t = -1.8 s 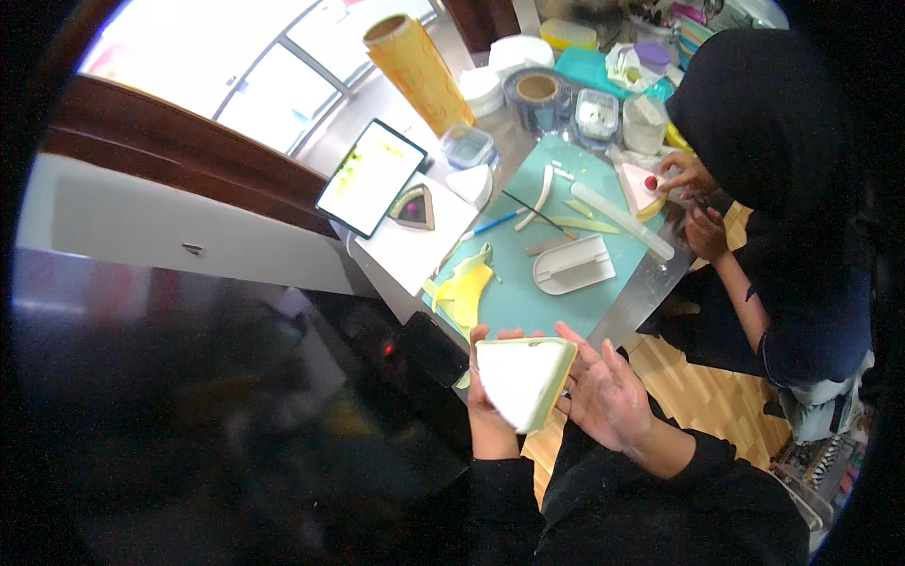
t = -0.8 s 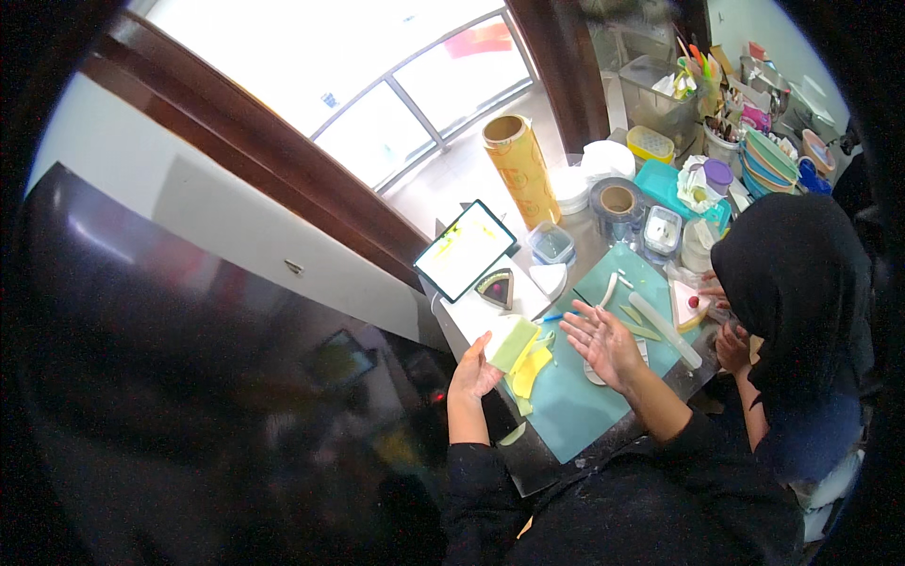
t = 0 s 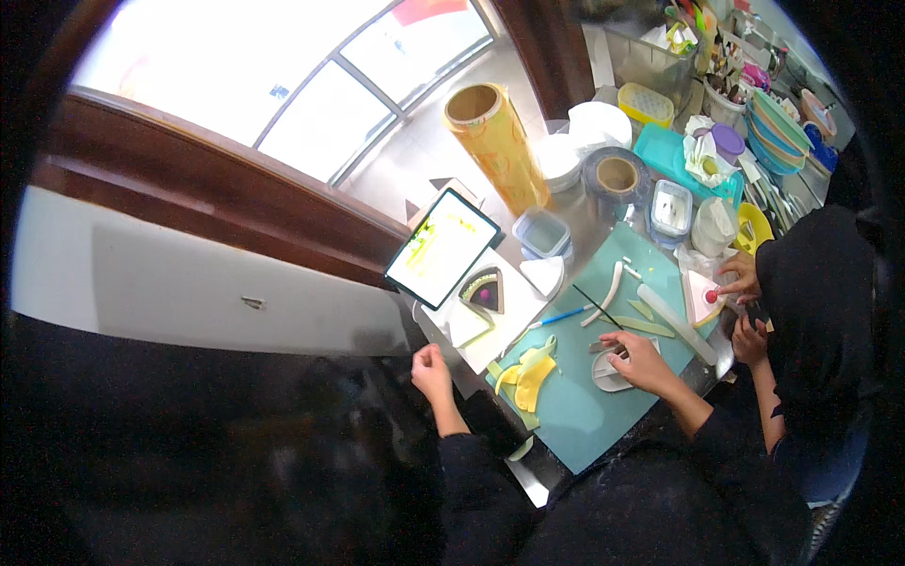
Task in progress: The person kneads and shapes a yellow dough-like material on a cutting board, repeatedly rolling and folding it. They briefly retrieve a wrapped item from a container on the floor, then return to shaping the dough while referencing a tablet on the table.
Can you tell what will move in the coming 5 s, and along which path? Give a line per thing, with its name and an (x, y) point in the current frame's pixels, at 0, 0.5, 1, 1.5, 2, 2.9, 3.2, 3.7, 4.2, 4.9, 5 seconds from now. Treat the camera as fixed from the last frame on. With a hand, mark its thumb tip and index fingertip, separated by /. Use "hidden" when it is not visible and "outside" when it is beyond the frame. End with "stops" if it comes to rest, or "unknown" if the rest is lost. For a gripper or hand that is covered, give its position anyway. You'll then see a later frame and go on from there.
bright yellow fondant piece: (530, 379) (536, 369) (537, 371) (531, 392) (564, 427) (537, 422) (542, 437) (583, 428) stops
light green fondant scraps: (520, 410) (520, 410) (520, 410) (520, 410) (520, 410) (520, 410) (520, 410) (503, 381) (500, 389) (532, 443) (531, 442)
white rolling pin: (676, 324) (676, 324) (676, 324) (676, 324) (676, 324) (676, 324) (676, 324) (687, 309) (683, 331) stops
left hand: (436, 346)/(433, 346) (540, 379)/(511, 358) (546, 374)/(517, 355) (523, 382)/(530, 368) (547, 399)/(556, 383) (516, 402)/(514, 411) (531, 408)/(521, 415) (534, 399)/(515, 399) (507, 403)/(502, 405) (528, 450)/(521, 447) (528, 449)/(521, 447)
right hand: (611, 358)/(602, 341) (549, 359)/(543, 342) (537, 342)/(533, 334) (536, 371)/(543, 377) (560, 404)/(547, 397) (553, 423)/(556, 414) (597, 390)/(586, 384) (646, 307)/(647, 294) (581, 302)/(586, 294) (587, 297)/(590, 292) (586, 281)/(588, 275)

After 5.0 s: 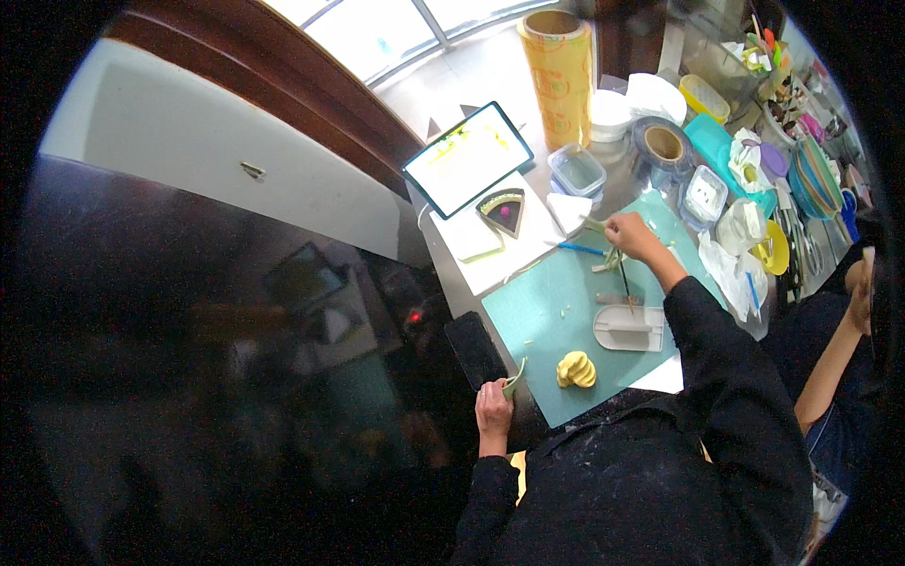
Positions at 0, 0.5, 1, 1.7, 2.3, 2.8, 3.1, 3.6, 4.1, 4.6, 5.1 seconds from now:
bright yellow fondant piece: (575, 369) (575, 369) (575, 369) (614, 234) (628, 219) stops
light green fondant scraps: (513, 379) (509, 357) (539, 311) (512, 333) (533, 340) hidden hidden hidden (529, 452) hidden hidden
left hand: (508, 386)/(502, 382) (483, 326)/(512, 336) (516, 292)/(547, 300) (502, 330)/(498, 349) (508, 315)/(535, 300) (487, 323)/(529, 316) (492, 342)/(527, 331) (504, 362)/(510, 366) (485, 429)/(516, 419) (516, 440)/(536, 426) (539, 449)/(553, 444)
right hand: (605, 233)/(607, 229) (605, 222)/(610, 214) (544, 342)/(545, 318) (604, 253)/(622, 225) (533, 336)/(520, 321) (513, 362)/(512, 349) (514, 358)/(518, 356) (517, 373)/(527, 375) (545, 396)/(535, 393) (531, 488)/(521, 478) (552, 467)/(543, 466)

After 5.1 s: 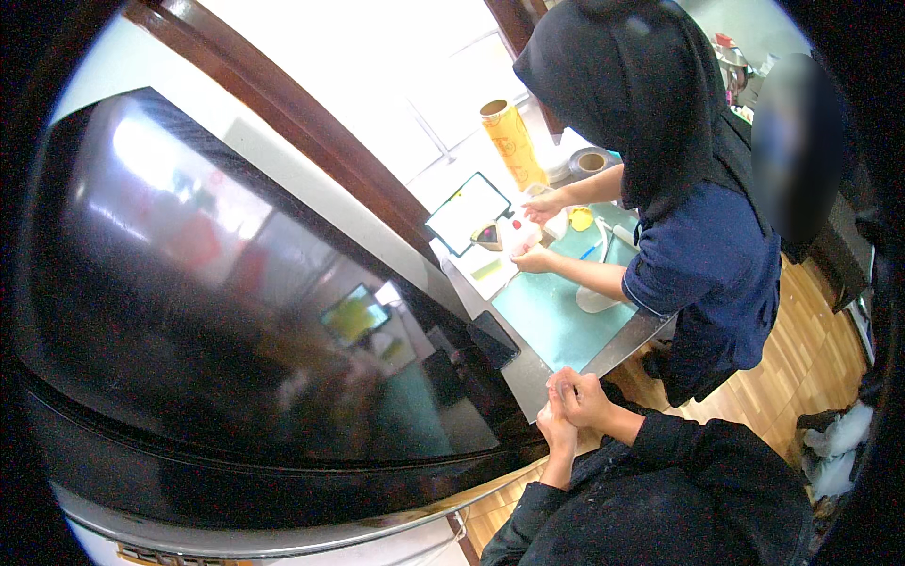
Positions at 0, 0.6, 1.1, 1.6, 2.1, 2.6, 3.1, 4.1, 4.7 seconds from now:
light green fondant scraps: hidden (537, 409) (548, 384) (559, 359) (539, 338) (551, 311) (557, 263) (541, 262) hidden
left hand: (552, 388)/(567, 392) (519, 393)/(520, 405) (558, 387)/(545, 381) (558, 360)/(544, 357) (524, 326)/(529, 337) (532, 299)/(537, 312) (503, 301)/(500, 310) (649, 415)/(646, 411) (682, 322)/(673, 303)
right hand: (561, 382)/(553, 382) (549, 411)/(534, 380) (549, 382)/(541, 388) (560, 314)/(554, 332) (541, 335)/(532, 312) (549, 315)/(537, 294) (573, 274)/(568, 252) (717, 356)/(701, 374) (694, 359)/(696, 353)

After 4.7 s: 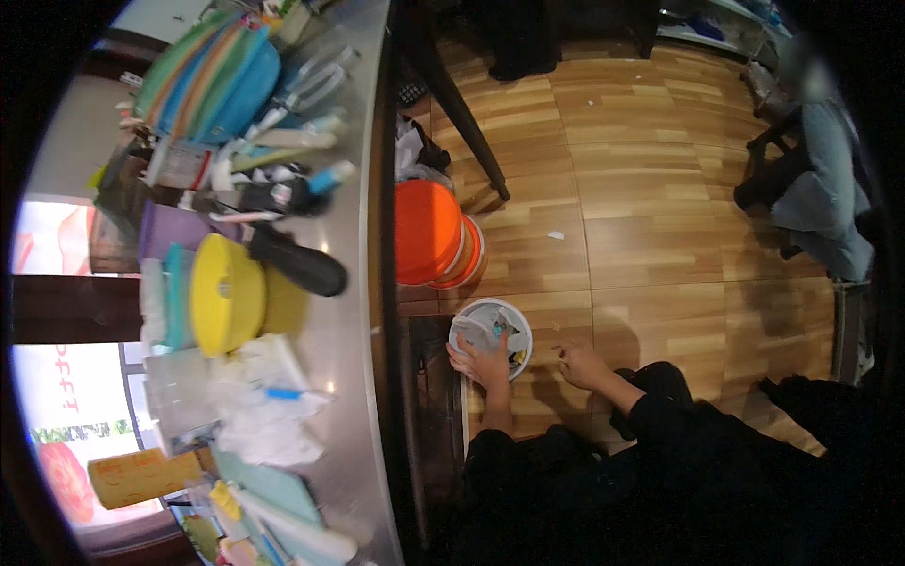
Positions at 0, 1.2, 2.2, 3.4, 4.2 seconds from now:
white plastic bucket: (491, 340) (537, 365) stops
white plastic bag: (485, 333) (531, 359) (529, 351) (537, 370) (544, 370)
left hand: (498, 338)/(462, 334) (513, 386)/(511, 362) (529, 384)/(525, 363) (521, 406)/(515, 374) (528, 404)/(530, 378)
right hand: (562, 365)/(556, 351) (544, 341)/(544, 338) (548, 350)/(547, 339) (534, 370)/(520, 356) (550, 347)/(547, 341)

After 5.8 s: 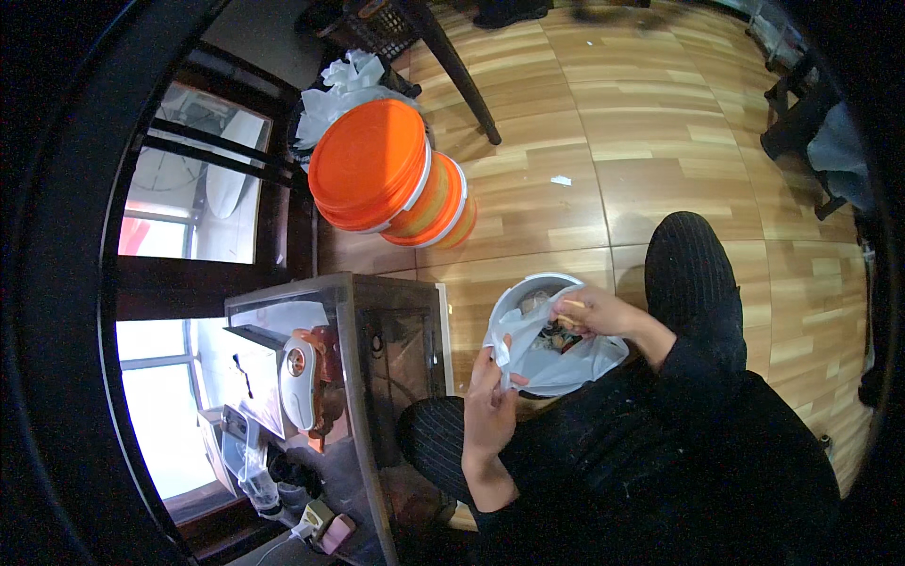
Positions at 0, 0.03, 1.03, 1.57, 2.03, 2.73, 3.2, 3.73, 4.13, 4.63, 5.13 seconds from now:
white plastic bag: (552, 350) (552, 350) (512, 329) (433, 482) (449, 490) (546, 330) (550, 323) (558, 323) (558, 323) hidden hidden
pale yellow fondant lump: hidden hidden hidden (514, 328) (522, 306) (606, 267) (606, 264) (605, 271) (606, 274) (615, 276) (607, 278)
orange bucket lid: (368, 161) (368, 161) (368, 161) (368, 161) (368, 161) (368, 161) (368, 161) (365, 173) (376, 172) (543, 335) (548, 332)
left hand: (507, 388)/(505, 336) (510, 392)/(508, 339) (448, 379)/(419, 322) outside outside (604, 351)/(588, 339) (564, 337)/(544, 345) (397, 225)/(386, 212) (408, 225)/(392, 209) (577, 362)/(572, 357) (596, 349)/(580, 338)
right hand: (553, 316)/(551, 327) (549, 317)/(549, 326) (582, 295)/(580, 303) (538, 334)/(534, 323) (519, 320)/(511, 304) (622, 243)/(576, 243) (606, 274)/(587, 246) (626, 245)/(584, 234) (618, 254)/(579, 247) (639, 253)/(587, 245) (613, 253)/(580, 250)

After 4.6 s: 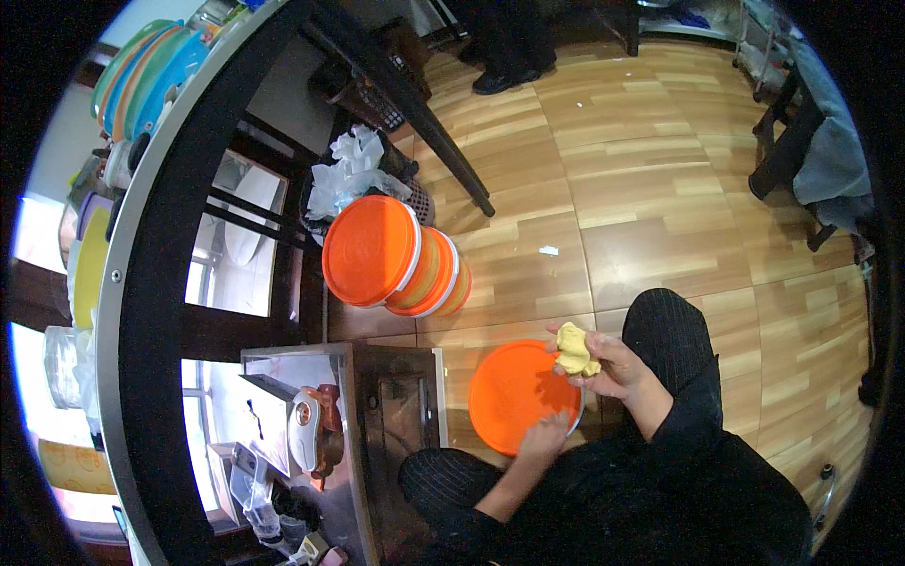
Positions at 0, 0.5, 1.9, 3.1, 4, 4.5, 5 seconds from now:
bright yellow fondant piece: hidden hidden (132, 517) (132, 517) hidden hidden (113, 507)
white plastic bucket: (534, 408) (531, 406) (466, 535) (466, 535) hidden hidden hidden
pale yellow fondant lump: (574, 351) (568, 352) hidden hidden hidden hidden outside
orange bucket lid: (525, 398) (527, 396) (480, 491) (480, 491) hidden hidden hidden
left hand: (556, 422)/(552, 417) (570, 411)/(558, 400) unknown
right hand: (592, 332)/(550, 324) (570, 332)/(545, 328) unknown

